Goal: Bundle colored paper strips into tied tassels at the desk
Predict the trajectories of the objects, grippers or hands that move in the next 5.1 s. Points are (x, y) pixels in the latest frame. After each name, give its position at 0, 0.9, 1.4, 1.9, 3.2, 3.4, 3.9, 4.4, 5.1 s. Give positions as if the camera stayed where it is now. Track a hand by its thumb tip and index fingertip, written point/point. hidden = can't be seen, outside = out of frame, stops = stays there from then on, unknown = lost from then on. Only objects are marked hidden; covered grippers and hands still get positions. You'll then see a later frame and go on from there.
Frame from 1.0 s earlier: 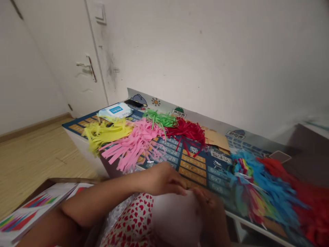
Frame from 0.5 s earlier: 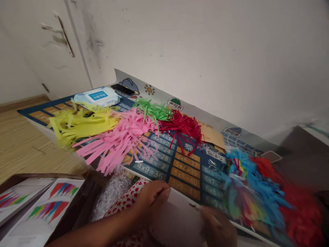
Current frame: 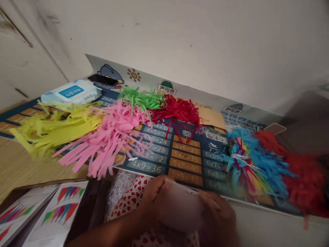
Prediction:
white packet printed with colorful tassels: (181, 208) hidden hidden hidden outside outside (169, 223) (181, 212) (181, 207)
tan cardboard sheet: (211, 118) (211, 118) (206, 131) (196, 152) (153, 177) (155, 172) (171, 165) (185, 160) (179, 163)
right hand: (202, 195)/(195, 194) (236, 120)/(226, 124) unknown

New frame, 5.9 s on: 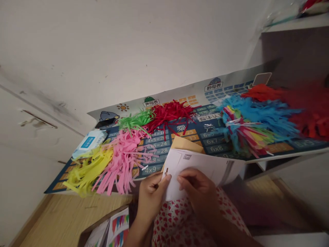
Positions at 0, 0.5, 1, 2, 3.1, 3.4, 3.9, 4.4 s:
white packet printed with colorful tassels: (195, 172) (198, 172) (190, 179) (190, 149) (175, 145) (177, 144) (178, 139) (184, 143)
tan cardboard sheet: (185, 146) (188, 147) (172, 134) (143, 111) (145, 124) stops
multicolored tassel bundle: (244, 132) (244, 132) (244, 132) (244, 132) (232, 126) (237, 122) (219, 176) (213, 193)
right hand: (178, 177)/(179, 179) (180, 175)/(181, 178) (196, 167)/(207, 158) (225, 163)/(218, 160) (222, 123)/(234, 108) (233, 120)/(237, 102) (218, 180)/(216, 162) (208, 164)/(202, 152)

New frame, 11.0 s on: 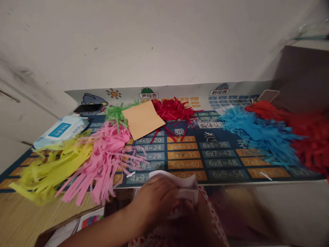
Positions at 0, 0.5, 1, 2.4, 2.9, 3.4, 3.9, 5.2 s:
white packet printed with colorful tassels: (182, 194) (177, 201) (178, 208) (175, 205) (176, 209) (167, 206) (171, 214) (189, 216)
left hand: (178, 197)/(178, 195) (155, 191)/(152, 179) (157, 193)/(156, 187) (160, 195)/(162, 198) (167, 197)/(166, 190) (167, 200)/(167, 190) (163, 196)/(167, 198) (192, 196)/(184, 193)
right hand: (184, 200)/(182, 192) (194, 197)/(191, 189) (195, 199)/(198, 187) (196, 195)/(193, 195) (192, 194)/(189, 188) (177, 201)/(171, 198) (175, 203)/(171, 204) (190, 201)/(184, 189)

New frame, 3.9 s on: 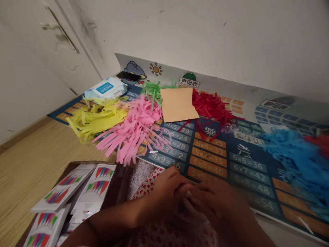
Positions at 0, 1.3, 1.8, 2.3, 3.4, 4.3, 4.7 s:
white packet printed with colorful tassels: (188, 204) (205, 214) (199, 207) (189, 205) (192, 203) (195, 205) (198, 208)
left hand: (185, 184)/(185, 188) (214, 199)/(202, 191) (197, 194)/(200, 184) (196, 203)/(194, 194) (195, 205)/(190, 203) (199, 210)/(195, 205) (196, 203)/(198, 199)
right hand: (194, 197)/(188, 195) (210, 202)/(206, 188) (214, 202)/(211, 194) (201, 199)/(193, 198) (196, 206)/(189, 201) (195, 210)/(184, 195) (206, 200)/(200, 195)

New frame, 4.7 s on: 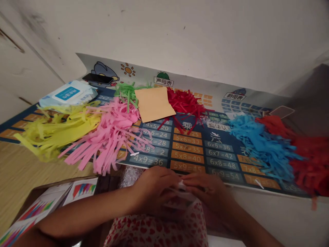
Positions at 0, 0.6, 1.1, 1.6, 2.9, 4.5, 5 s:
white packet printed with colorful tassels: (180, 197) (180, 195) (178, 194) (180, 193) (170, 193) hidden hidden
left hand: (178, 193)/(179, 189) (179, 190)/(184, 182) (177, 192)/(170, 191) (175, 191)/(179, 192) (165, 188)/(160, 188) unknown
right hand: (186, 188)/(181, 185) (191, 191)/(185, 185) (189, 191)/(184, 185) (189, 191)/(184, 186) (191, 194)/(184, 187) (166, 88)/(165, 89) (171, 105)/(168, 104)

